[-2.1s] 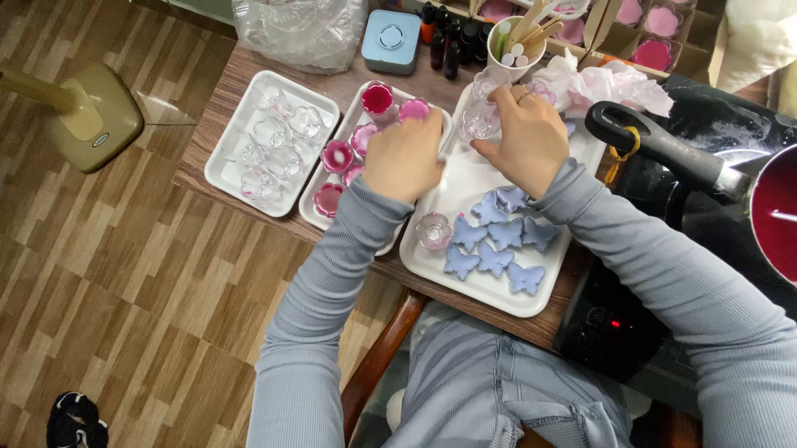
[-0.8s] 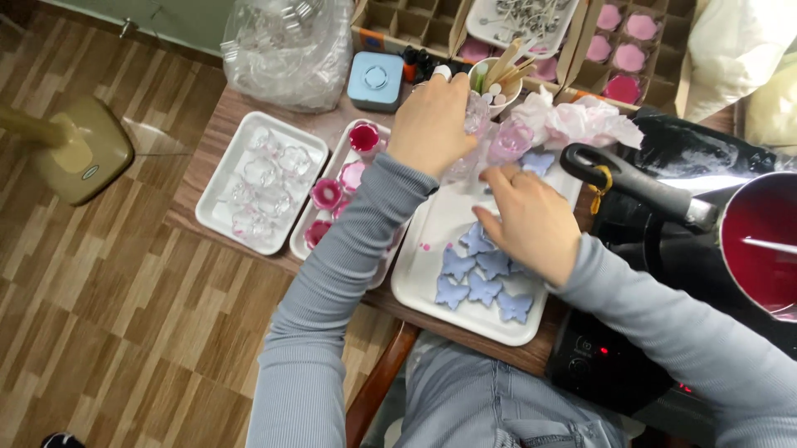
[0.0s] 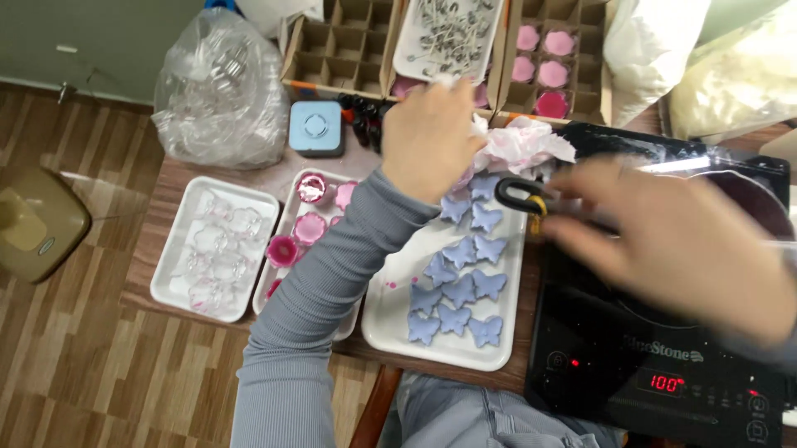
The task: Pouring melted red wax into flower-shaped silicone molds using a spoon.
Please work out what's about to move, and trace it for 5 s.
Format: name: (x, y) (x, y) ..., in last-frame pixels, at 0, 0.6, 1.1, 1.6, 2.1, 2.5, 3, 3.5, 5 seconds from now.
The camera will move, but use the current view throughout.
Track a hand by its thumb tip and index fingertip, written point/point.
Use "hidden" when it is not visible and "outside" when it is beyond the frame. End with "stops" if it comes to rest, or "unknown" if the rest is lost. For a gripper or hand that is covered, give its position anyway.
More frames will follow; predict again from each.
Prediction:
pink flower-shaped mold: (523, 70) (523, 70) (523, 70) (533, 70) (543, 69) (551, 69) (524, 56) (401, 204) (396, 229)
pink flower-shaped mold: (553, 73) (553, 73) (553, 73) (562, 74) (569, 67) (574, 69) (550, 76) (480, 177) (415, 218)
left hand: (483, 141)/(467, 93) (536, 61)/(537, 61) (524, 62)/(521, 65) (532, 75)/(535, 59) (533, 65)/(532, 70) (538, 64)/(538, 54) (518, 73)/(507, 35) (400, 232)/(385, 202) (394, 254)/(381, 228)
right hand: (556, 229)/(562, 184) (568, 102)/(554, 86) (570, 81)/(575, 66) (548, 87)/(586, 49) (555, 87)/(598, 32) (556, 86)/(592, 65) (537, 97)/(561, 54) (486, 226)/(473, 158) (423, 240)/(422, 209)

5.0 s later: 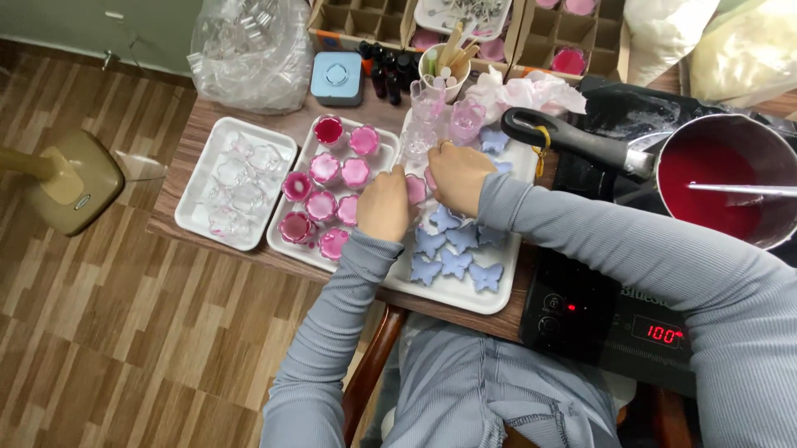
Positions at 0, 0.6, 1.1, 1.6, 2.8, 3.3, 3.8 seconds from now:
pink flower-shaped mold: (547, 3) (547, 3) (547, 3) hidden hidden outside outside
pink flower-shaped mold: (579, 5) (579, 5) (579, 5) (579, 5) (574, 17) outside outside
left hand: (411, 206)/(400, 179) (420, 186)/(402, 159) (508, 27)/(508, 23) (539, 8)/(541, 9) outside outside outside
right hand: (440, 191)/(441, 161) (461, 219)/(462, 188) (565, 39)/(564, 24) (561, 58)/(563, 35) (565, 25)/outside outside outside

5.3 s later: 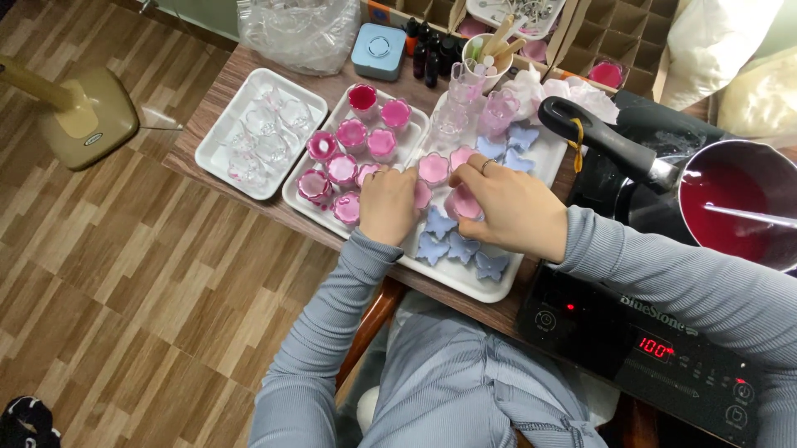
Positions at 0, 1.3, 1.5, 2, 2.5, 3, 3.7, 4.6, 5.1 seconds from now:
pink flower-shaped mold: (464, 203) (685, 243) (725, 238) (745, 232) (738, 232) (738, 225) (766, 213) outside outside
long metal spoon: (760, 218) (760, 218) (786, 212) (751, 224) (761, 236) (745, 250) (772, 245) outside (779, 300)
left hand: (413, 204)/(411, 185) (663, 276)/(667, 213) (699, 272)/(702, 213) (720, 268)/(719, 207) (712, 269)/(715, 208) (710, 262)/(715, 199) (740, 251)/(735, 188) outside outside
right hand: (462, 224)/(458, 186) (713, 265)/(741, 227) outside outside outside outside outside outside outside

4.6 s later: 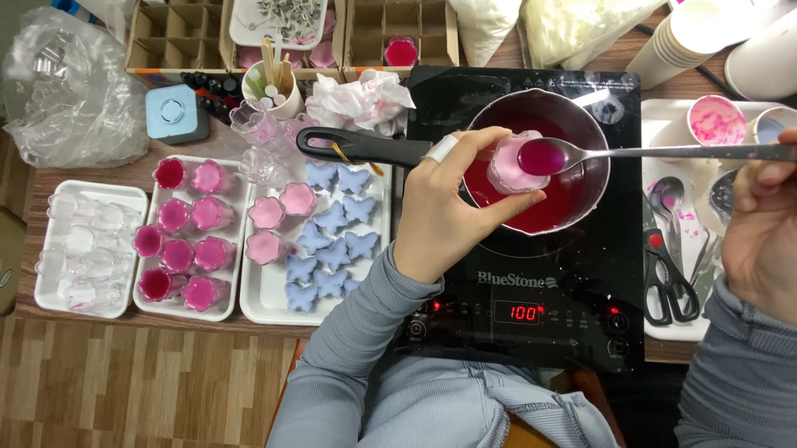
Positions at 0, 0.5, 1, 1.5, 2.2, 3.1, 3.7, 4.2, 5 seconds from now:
pink flower-shaped mold: (519, 163) (511, 165) (494, 170) (476, 169) (468, 167) (502, 166) (498, 166) (491, 165) (483, 162)
long metal spoon: (660, 152) (655, 186) (670, 143) (586, 179) (594, 166) (638, 147) (645, 192) (661, 149) (604, 174)
left hand: (539, 196)/(507, 134) (528, 197)/(498, 134) (509, 201)/(478, 141) (493, 200)/(459, 139) (486, 199)/(449, 138) (519, 198)/(490, 137) (517, 197)/(487, 138) (509, 198)/(479, 143) (500, 191)/(465, 134)
right hand: outside/(777, 171) outside/(774, 254) outside/(771, 188) (670, 174)/(654, 178) (679, 167)/(664, 174) (775, 153)/(749, 163) outside/(752, 245) outside/(756, 220) (699, 166)/(679, 173)

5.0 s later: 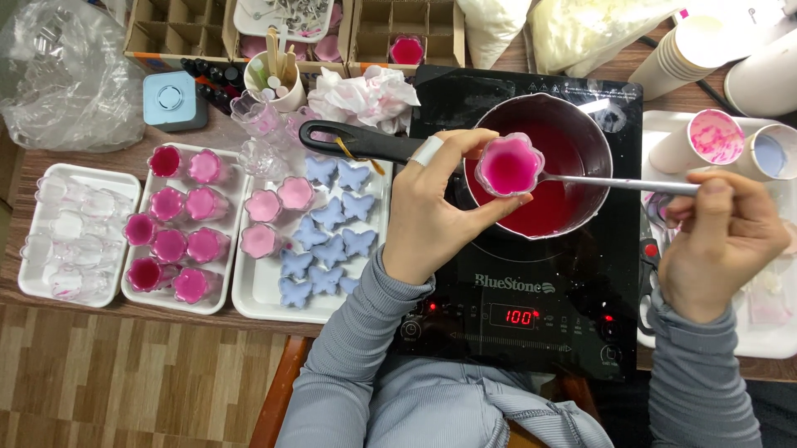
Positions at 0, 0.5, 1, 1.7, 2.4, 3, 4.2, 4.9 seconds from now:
long metal spoon: (623, 183) (583, 190) (599, 179) (671, 141) (655, 178) (670, 158) (586, 186) (652, 140)
right hand: (719, 179)/(697, 185) (654, 176)/(635, 181) (686, 177)/(668, 181) outside/(780, 170) (792, 217)/(767, 209) outside/(780, 185) (659, 170)/(640, 175) (770, 145)/(748, 157)

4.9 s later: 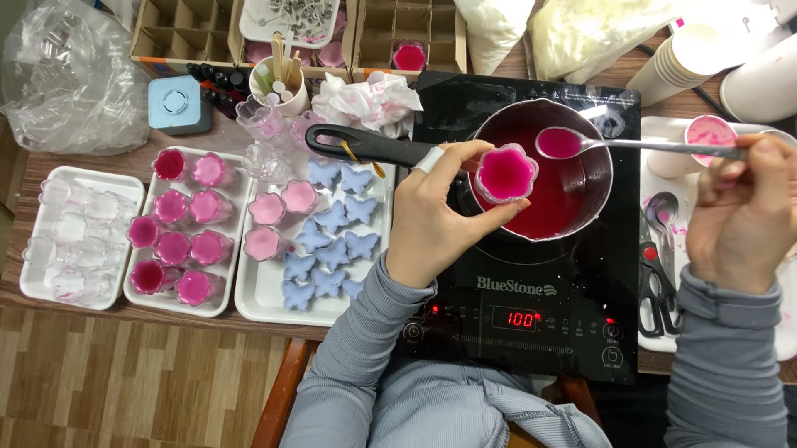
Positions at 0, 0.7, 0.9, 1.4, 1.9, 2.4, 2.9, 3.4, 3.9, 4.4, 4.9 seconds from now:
pink flower-shaped mold: (506, 173) (517, 178) (516, 177) (513, 178) (511, 177) (507, 179) (482, 200) (427, 233) (352, 257) (302, 266) (273, 273)
long metal spoon: (648, 146) (639, 161) (645, 168) (657, 184) (667, 144) (603, 169) (583, 168) (567, 174) (573, 169) stops
left hand: (521, 202)/(489, 149) (534, 206)/(504, 151) (532, 206)/(502, 151) (529, 205)/(502, 152) (525, 205)/(497, 152) (521, 208)/(492, 154) (498, 230)/(465, 173) (445, 262)/(407, 207) (370, 282)/(327, 229) (325, 281)/(277, 242) (290, 289)/(243, 251)
right hand: (760, 152)/(740, 163) (765, 158)/(736, 171) (776, 174)/(751, 184) outside/(747, 230) (790, 179)/(766, 174) (674, 151)/(655, 157) (643, 151)/(643, 148) (579, 198)/(602, 174) (367, 288)/(369, 206) (295, 296)/(290, 219) (272, 296)/(259, 232)

